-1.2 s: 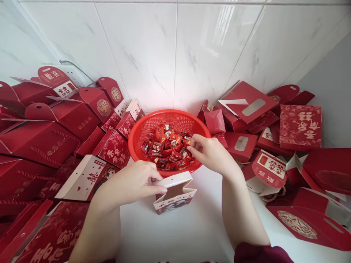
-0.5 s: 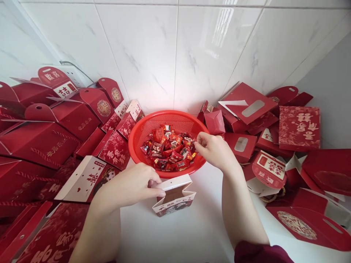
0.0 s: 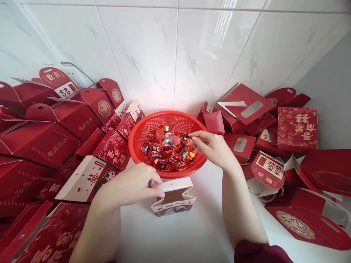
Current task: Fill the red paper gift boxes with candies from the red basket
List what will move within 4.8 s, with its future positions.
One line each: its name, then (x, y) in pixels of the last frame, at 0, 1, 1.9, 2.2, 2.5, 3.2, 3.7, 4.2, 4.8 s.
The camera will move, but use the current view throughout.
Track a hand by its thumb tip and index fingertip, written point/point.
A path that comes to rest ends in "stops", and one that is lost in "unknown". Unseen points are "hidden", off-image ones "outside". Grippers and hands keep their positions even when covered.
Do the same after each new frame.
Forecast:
red and gold snack packet: hidden hidden (168, 140) (172, 139) (173, 140) (173, 136) (168, 141) (169, 144) (172, 141)
left hand: (163, 194)/(146, 192) (161, 189)/(155, 196) (163, 153)/(158, 160) (165, 150)/(167, 154) (165, 152)/(167, 155) (165, 152)/(167, 146) (160, 149)/(161, 144) (167, 156)/(171, 143) (161, 143)/(166, 140)

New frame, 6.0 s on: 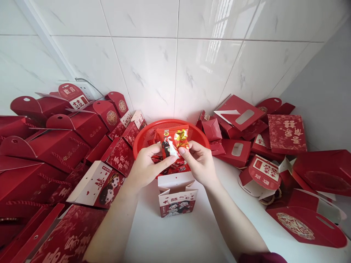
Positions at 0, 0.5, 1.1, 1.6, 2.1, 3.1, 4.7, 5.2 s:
white and red gift box with cartoon couple: (177, 197) (177, 197) (178, 198) (178, 204) (178, 201) (178, 201) (178, 201) (181, 208)
red and gold snack packet: (173, 142) (171, 142) (194, 145) (175, 190) (184, 184) hidden hidden hidden
left hand: (177, 156)/(179, 147) (174, 154)/(174, 151) (176, 183)/(177, 183) (174, 193)/(180, 192) (168, 207)/(165, 196) (157, 158)/(166, 160) (154, 179)/(158, 177) (174, 200)/(176, 167)
right hand: (181, 149)/(183, 156) (175, 156)/(173, 156) (195, 160)/(193, 159) (191, 187)/(190, 189) (200, 187)/(195, 189) (187, 135)/(183, 137) (186, 190)/(181, 187) (196, 199)/(201, 167)

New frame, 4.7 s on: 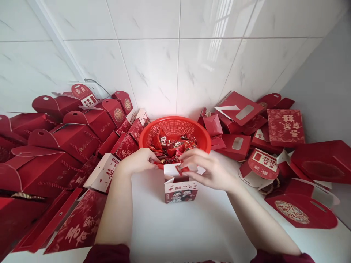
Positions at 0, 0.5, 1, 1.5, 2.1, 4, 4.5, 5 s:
white and red gift box with cartoon couple: (180, 186) (184, 192) (185, 197) (185, 196) (183, 196) (134, 101) (135, 100) (137, 100)
left hand: (159, 168)/(162, 167) (177, 184)/(178, 157) (176, 184)/(177, 181) (177, 185)/(178, 182) (174, 188)/(177, 186) (123, 91)/(120, 94) unknown
right hand: (188, 173)/(183, 171) (197, 183)/(201, 156) (203, 186)/(193, 184) (201, 188)/(191, 187) (201, 190)/(190, 190) (198, 191)/(188, 190) stops

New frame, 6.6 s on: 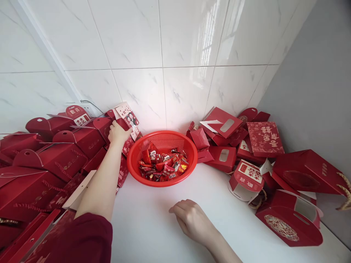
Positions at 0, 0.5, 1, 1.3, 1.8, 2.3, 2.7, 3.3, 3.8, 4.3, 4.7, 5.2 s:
folded white paper strip: (210, 123) (210, 123) (210, 123) (210, 123) (210, 123) (254, 103) (320, 73) (291, 123) (315, 128) hidden hidden hidden
left hand: (134, 129)/(117, 122) (160, 150)/(158, 140) (194, 230)/(198, 204) (195, 228)/(198, 201) unknown
right hand: (180, 213)/(170, 214) (180, 215)/(170, 216) (214, 188)/(208, 187) (244, 163)/(244, 162) (341, 167)/(335, 161) unknown

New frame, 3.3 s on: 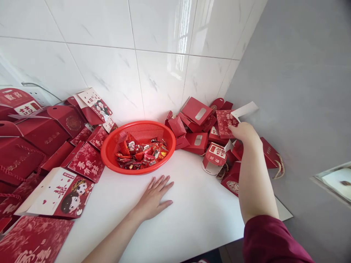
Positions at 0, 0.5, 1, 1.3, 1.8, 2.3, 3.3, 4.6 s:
folded white paper strip: (243, 111) (257, 115) hidden hidden hidden hidden hidden hidden
plain red gift box with oval window: (196, 111) (196, 111) (196, 111) (196, 111) hidden hidden (158, 196) (157, 199)
right hand: (229, 126)/(235, 127) (244, 125)/(247, 122) (216, 143)/(215, 144) (204, 148)/(203, 147) unknown

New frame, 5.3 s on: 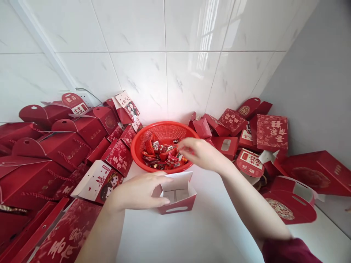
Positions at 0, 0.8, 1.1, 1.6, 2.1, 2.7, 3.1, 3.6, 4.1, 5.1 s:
red and gold snack packet: hidden hidden (179, 136) (183, 156) (183, 153) (174, 159) (180, 152) (192, 154) (188, 165) (178, 200)
left hand: (168, 201)/(179, 184) (173, 202)/(181, 191) (173, 171)/(170, 170) (177, 163)/(173, 164) (182, 166)/(182, 159) (173, 158)/(164, 166) (180, 163)/(181, 158) (181, 176)/(179, 174) (178, 200)/(185, 184) (173, 217)/(178, 193)

